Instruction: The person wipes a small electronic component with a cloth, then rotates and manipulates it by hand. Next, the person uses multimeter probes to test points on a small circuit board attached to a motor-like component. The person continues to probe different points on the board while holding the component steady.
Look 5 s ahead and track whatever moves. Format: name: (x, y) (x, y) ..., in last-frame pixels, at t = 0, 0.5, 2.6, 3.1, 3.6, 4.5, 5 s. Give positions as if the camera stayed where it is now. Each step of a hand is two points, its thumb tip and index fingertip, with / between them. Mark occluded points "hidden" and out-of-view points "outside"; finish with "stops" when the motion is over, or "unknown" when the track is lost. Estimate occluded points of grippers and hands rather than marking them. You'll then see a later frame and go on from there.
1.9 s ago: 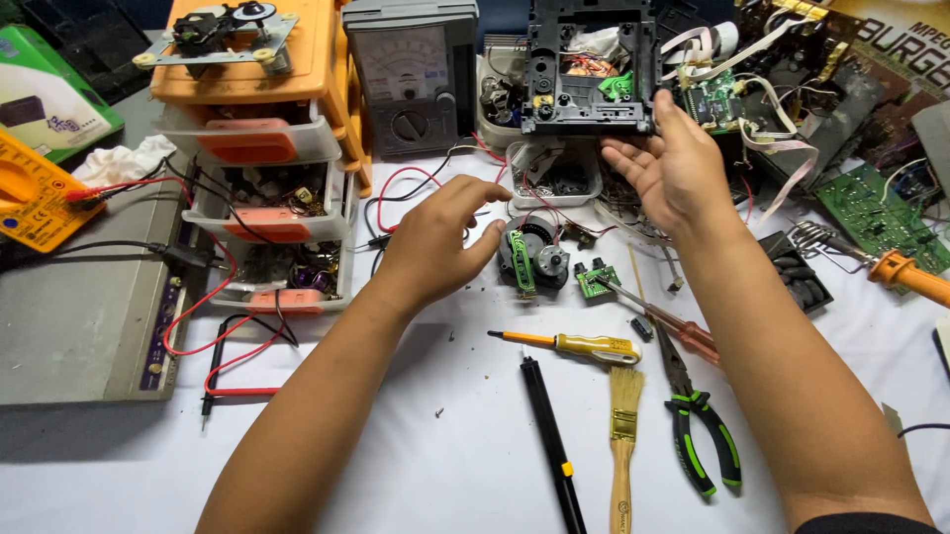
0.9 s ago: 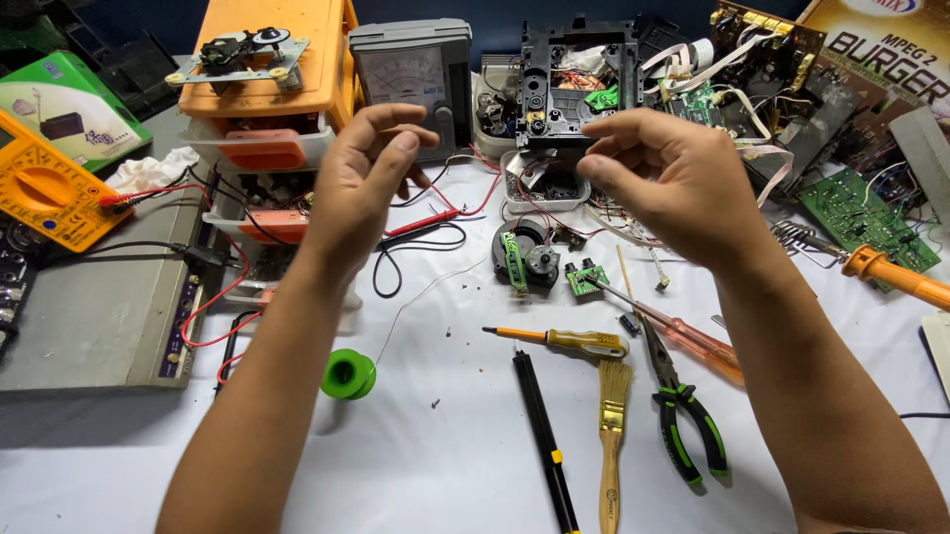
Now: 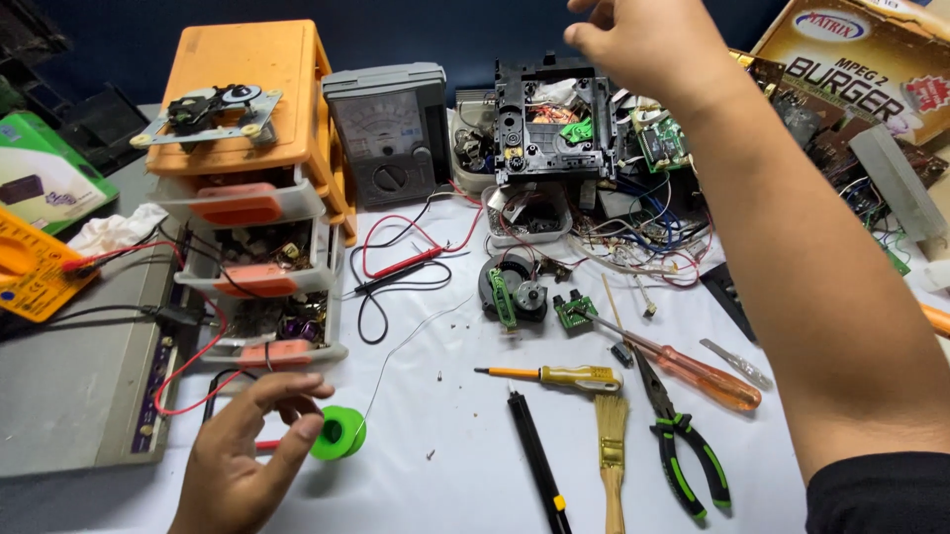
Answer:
crumpled white cloth: (557, 93) (557, 93) hidden hidden (471, 38) (469, 87) (469, 87)
optical pickup mechanism with gears on a metal plate: (212, 117) (212, 117) (212, 117) (212, 117) (196, 103) (485, 257) (521, 302)
left hand: (312, 420)/(318, 386) (341, 428)/(341, 392) (220, 147)/(180, 51) (223, 160)/(212, 45) (214, 166)/(189, 57) (492, 305)/(458, 168) (515, 347)/(510, 244)
right hand: (573, 32)/(580, 14) (548, 6)/(579, 34) unknown

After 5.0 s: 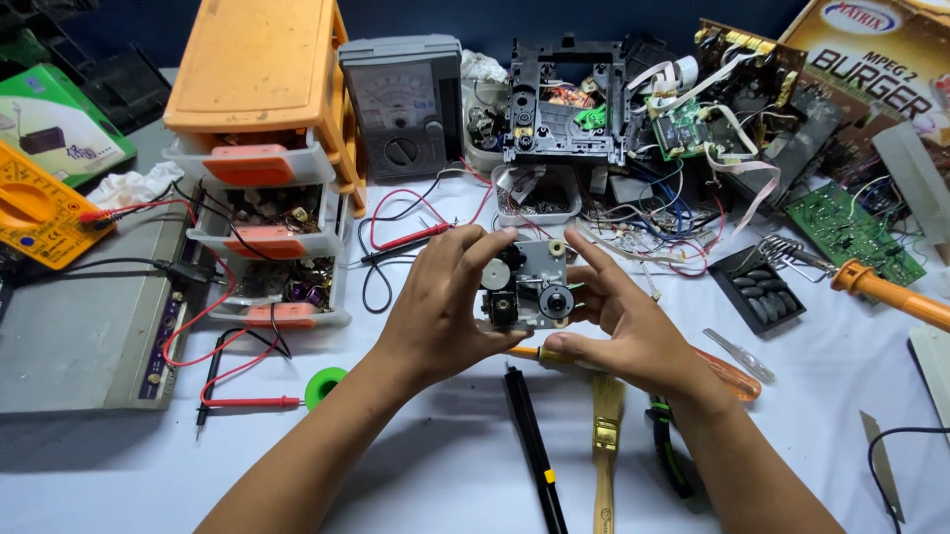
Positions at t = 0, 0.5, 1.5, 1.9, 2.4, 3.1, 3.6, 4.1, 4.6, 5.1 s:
optical pickup mechanism with gears on a metal plate: (522, 285) (529, 303) (519, 302) stops
left hand: (514, 330)/(514, 225) (513, 351)/(529, 248) (503, 348)/(505, 265) (502, 348)/(498, 260) (503, 349)/(498, 269) (504, 350)/(502, 266) (502, 350)/(505, 267) (494, 351)/(509, 272) (502, 348)/(494, 276) (502, 350)/(494, 277)
right hand: (550, 345)/(570, 231) (551, 356)/(559, 252) (550, 363)/(559, 266) (552, 363)/(561, 268) (552, 363)/(561, 270) (553, 364)/(562, 274) (550, 369)/(559, 270) (553, 367)/(559, 270) (550, 364)/(557, 261) (551, 365)/(558, 262)

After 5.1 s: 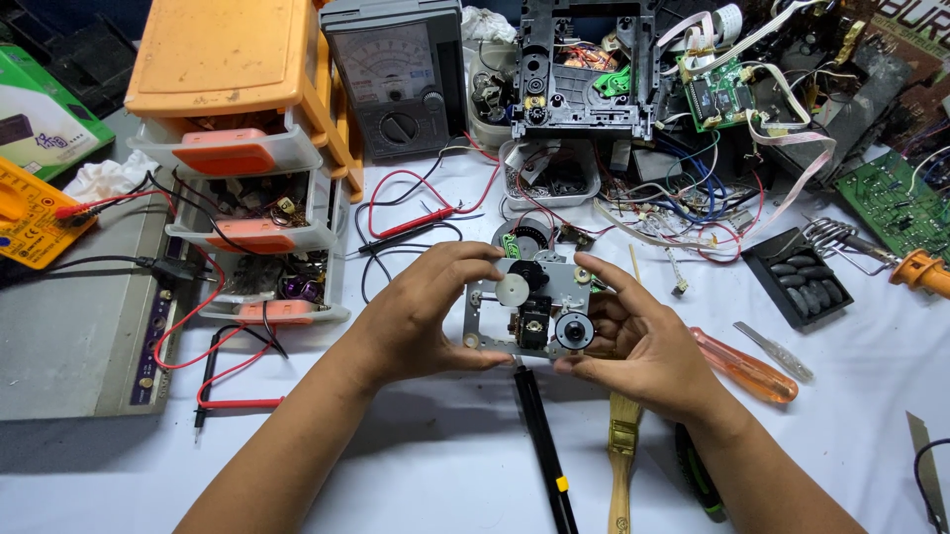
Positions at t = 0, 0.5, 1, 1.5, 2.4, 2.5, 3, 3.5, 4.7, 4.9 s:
left hand: (509, 357)/(499, 279) (509, 356)/(502, 277) (509, 357)/(494, 286) (509, 358)/(502, 277) (511, 357)/(498, 284) (509, 357)/(496, 284) (510, 360)/(506, 276) (515, 366)/(511, 269) (512, 337)/(509, 258) (511, 335)/(509, 242)
right hand: (564, 371)/(573, 256) (563, 372)/(574, 256) (565, 372)/(576, 260) (565, 373)/(575, 260) (563, 371)/(574, 256) (565, 370)/(576, 258) (562, 374)/(573, 255) (575, 372)/(576, 275) (574, 345)/(570, 277) (572, 342)/(573, 279)

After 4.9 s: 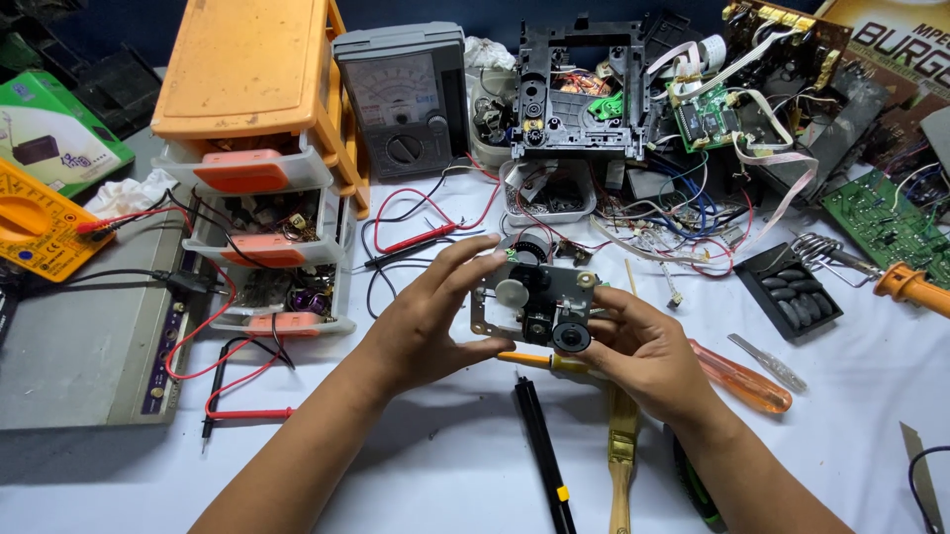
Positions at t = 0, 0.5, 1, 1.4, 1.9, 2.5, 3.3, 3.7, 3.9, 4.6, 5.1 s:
optical pickup mechanism with gears on a metal plate: (534, 304) (545, 310) (562, 330) (552, 318) (548, 294) (542, 291) (539, 291) (539, 290) (539, 292) (535, 290) (544, 288)
left hand: (511, 343)/(509, 253) (503, 332)/(510, 274) (493, 331)/(519, 321) (496, 329)/(514, 299) (486, 310)/(501, 276) (480, 304)/(491, 283) (481, 309)/(495, 286) (480, 303)/(494, 280) (480, 304)/(491, 284) (485, 313)/(482, 285) (505, 335)/(485, 235)
right hand: (570, 350)/(570, 291) (587, 339)/(586, 292) (590, 330)/(581, 296) (596, 326)/(587, 297) (602, 324)/(592, 283) (599, 318)/(593, 283) (595, 323)/(590, 281) (593, 319)/(588, 281) (597, 318)/(588, 283) (592, 315)/(583, 275) (601, 313)/(596, 280)

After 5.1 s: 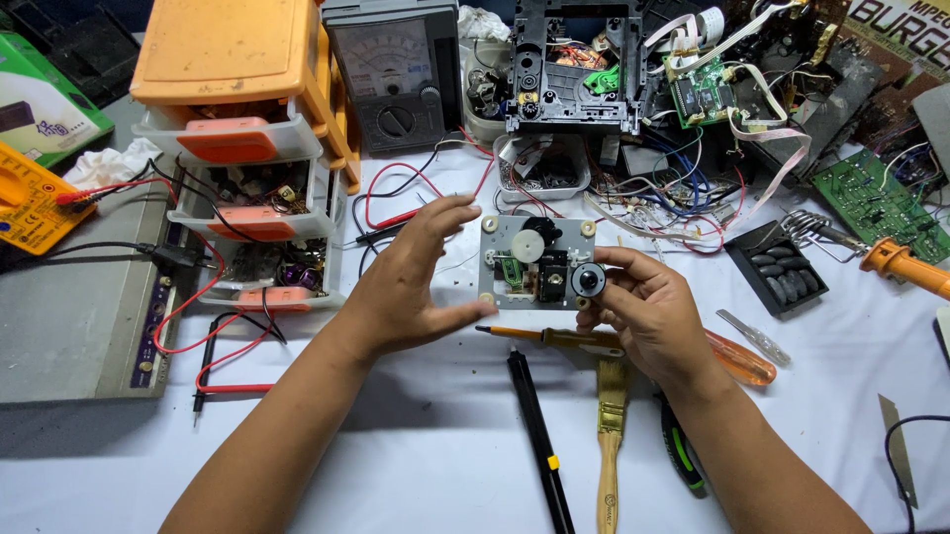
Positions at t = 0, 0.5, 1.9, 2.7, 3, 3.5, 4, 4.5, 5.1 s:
optical pickup mechanism with gears on a metal plate: (537, 264) (529, 272) (523, 271) stops
left hand: (499, 308)/(479, 207) (504, 322)/(506, 238) (500, 321)/(491, 250) (499, 323)/(502, 236) (500, 325)/(502, 239) stops
right hand: (593, 288)/(589, 256) (582, 291)/(577, 259) (579, 314)/(573, 254) stops

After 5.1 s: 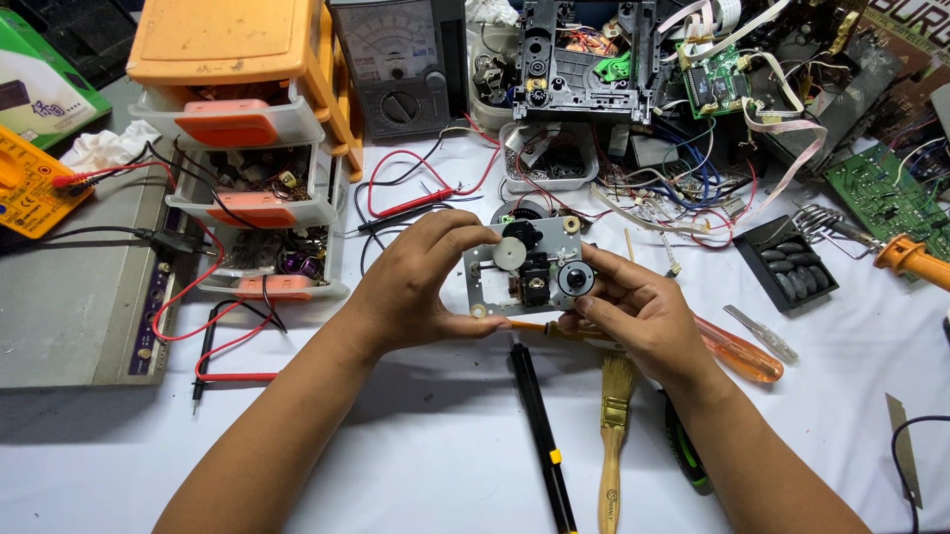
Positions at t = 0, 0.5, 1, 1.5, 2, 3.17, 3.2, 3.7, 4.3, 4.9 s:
left hand: (507, 318)/(504, 233) (506, 318)/(496, 245) (508, 313)/(499, 227) (499, 312)/(485, 241) (506, 313)/(500, 238) (501, 315)/(487, 237) (501, 314)/(486, 238) (506, 319)/(498, 237) (502, 318)/(484, 239) (504, 320)/(500, 225)
right hand: (583, 307)/(577, 249) (582, 308)/(576, 250) (593, 300)/(593, 230) (589, 296)/(588, 232) stops

